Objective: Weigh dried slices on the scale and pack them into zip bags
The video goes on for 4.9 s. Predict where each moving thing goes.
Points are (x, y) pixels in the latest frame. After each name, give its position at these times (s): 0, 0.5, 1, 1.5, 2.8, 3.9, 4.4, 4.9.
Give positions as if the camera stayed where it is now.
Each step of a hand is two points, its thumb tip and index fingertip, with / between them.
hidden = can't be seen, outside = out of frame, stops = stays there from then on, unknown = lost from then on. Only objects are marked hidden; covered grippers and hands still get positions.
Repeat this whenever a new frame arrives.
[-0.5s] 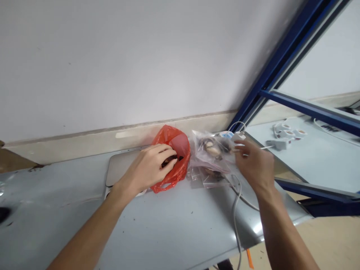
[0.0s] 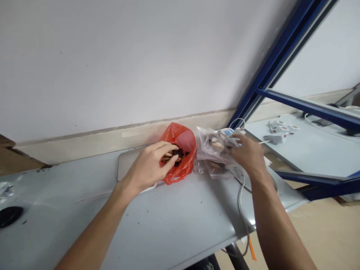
clear zip bag: (218, 143) (172, 155) (119, 154) (123, 162) (120, 158) (116, 171) (117, 168) (148, 149)
left hand: (176, 155)/(180, 152) (158, 141)/(159, 143) (92, 138)/(96, 143) (128, 163)/(129, 166) (111, 160)/(111, 166) (105, 169)/(110, 160) (110, 167)/(117, 157) (139, 134)/(136, 136)
right hand: (233, 147)/(228, 136) (172, 146)/(182, 136) (120, 164)/(141, 161) (120, 163)/(136, 162) (140, 151)/(142, 148) (137, 164)/(131, 165) (120, 173)/(123, 168) (173, 154)/(183, 162)

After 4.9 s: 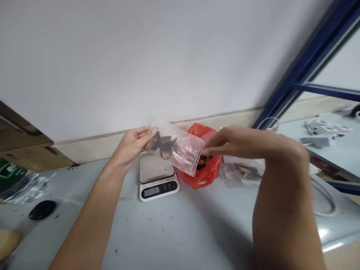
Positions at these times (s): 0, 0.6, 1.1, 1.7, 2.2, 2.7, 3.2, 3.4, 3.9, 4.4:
clear zip bag: (175, 147) (221, 114) (138, 135) (106, 188) (115, 187) stops
clear zip bag: (238, 147) (238, 147) (238, 147) (238, 147) (238, 147) (238, 147) (240, 120) (185, 125) (158, 155) (156, 157)
left hand: (166, 131)/(161, 135) (209, 103)/(205, 105) (119, 143)/(120, 148) (109, 187)/(112, 175) (127, 178)/(135, 168) (135, 160)/(143, 153) (196, 150)/(195, 138) (171, 130)/(167, 122) (145, 138)/(139, 128) (164, 162)/(168, 163)
right hand: (201, 154)/(213, 163) (216, 144)/(209, 132) (165, 136)/(161, 135) (124, 200)/(124, 203) (129, 205)/(125, 207) (207, 162)/(197, 157) (258, 116)/(247, 119) (207, 107)/(206, 119) (170, 157)/(190, 157) (154, 164)/(173, 163)

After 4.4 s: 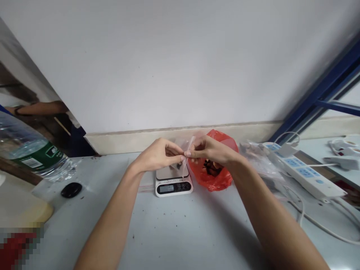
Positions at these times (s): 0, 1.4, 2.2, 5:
clear zip bag: (180, 154) (188, 155) (218, 147) (154, 172)
clear zip bag: (258, 155) (258, 155) (258, 155) (255, 130)
left hand: (185, 160)/(189, 161) (186, 142)/(187, 145) (209, 137)/(212, 134) (204, 140)/(199, 125)
right hand: (180, 159)/(193, 161) (196, 154)/(192, 152) (232, 155)/(228, 151) (255, 130)/(255, 124)

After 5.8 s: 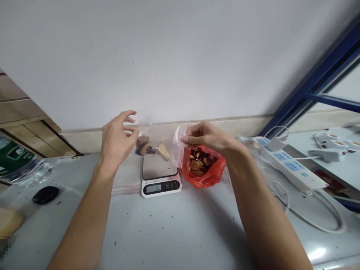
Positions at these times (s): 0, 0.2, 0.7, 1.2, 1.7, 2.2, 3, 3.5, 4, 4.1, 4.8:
clear zip bag: (159, 144) (164, 151) (163, 147) (173, 141) (183, 131) (202, 119) (104, 175) (115, 177) (129, 182) stops
clear zip bag: (245, 152) (245, 152) (245, 152) (245, 152) (245, 152) (245, 152) (245, 152) (245, 152) (245, 152) (245, 152) (253, 142)
left hand: (142, 128)/(139, 116) (167, 141)/(163, 144) (153, 141)/(154, 146) (155, 123)/(157, 123) (172, 121)/(170, 119) (188, 100)/(192, 105) (97, 157)/(103, 156) (128, 181)/(135, 157) (156, 159)/(160, 145) (177, 162)/(183, 151) (209, 159)/(213, 155)
right hand: (174, 145)/(193, 146) (165, 147)/(179, 149) (174, 147)/(183, 146) (173, 152)/(165, 134) (212, 151)/(210, 156) (206, 146)/(203, 142) (124, 179)/(119, 186) (123, 198)/(123, 198) (199, 147)/(194, 147) (238, 128)/(233, 132) (265, 138)/(266, 143)

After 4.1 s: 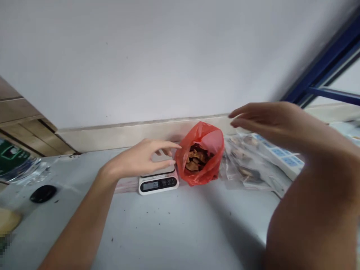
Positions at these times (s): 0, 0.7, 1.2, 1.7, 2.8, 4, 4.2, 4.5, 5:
clear zip bag: (242, 149) (252, 138) (190, 116) (163, 148) (160, 154) (192, 132) (195, 132) (209, 112) (146, 126)
left hand: (173, 159)/(180, 148) (205, 155)/(209, 152) (169, 116)/(159, 96) (173, 152)/(169, 155) (161, 155)/(162, 162) (171, 119)/(169, 117) (189, 115)/(186, 116) (192, 100)/(192, 100) (118, 141)/(115, 146)
right hand: (234, 123)/(229, 127) (263, 134)/(264, 139) (206, 97)/(204, 113) (162, 147)/(183, 147) (157, 154)/(175, 155) (215, 149)/(217, 153) (228, 145)/(241, 154) (214, 144)/(209, 134) (158, 128)/(156, 126)

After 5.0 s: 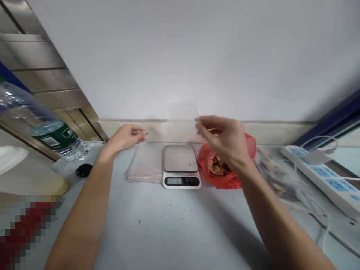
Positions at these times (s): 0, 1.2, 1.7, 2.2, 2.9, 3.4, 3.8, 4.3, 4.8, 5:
clear zip bag: (183, 122) (156, 166) stops
clear zip bag: (270, 165) hidden (279, 159) (266, 137) (193, 149) (194, 150) (193, 149) (208, 146) (223, 133) (239, 132)
left hand: (151, 134)/(148, 137) (177, 150)/(181, 140) (234, 158)/(237, 161) (239, 131)/(234, 117) (190, 138)/(186, 138) (197, 153)/(193, 163) (189, 150)/(191, 157) (203, 134)/(205, 140) (213, 120)/(203, 112) (237, 118)/(231, 113)
right hand: (195, 125)/(190, 123) (220, 155)/(212, 154) (270, 159)/(279, 155) (268, 139)/(276, 136) (200, 156)/(211, 159) (192, 152)/(208, 156) (199, 152)/(213, 156) (207, 153)/(202, 146) (264, 163)/(268, 169) (271, 156)/(271, 161)

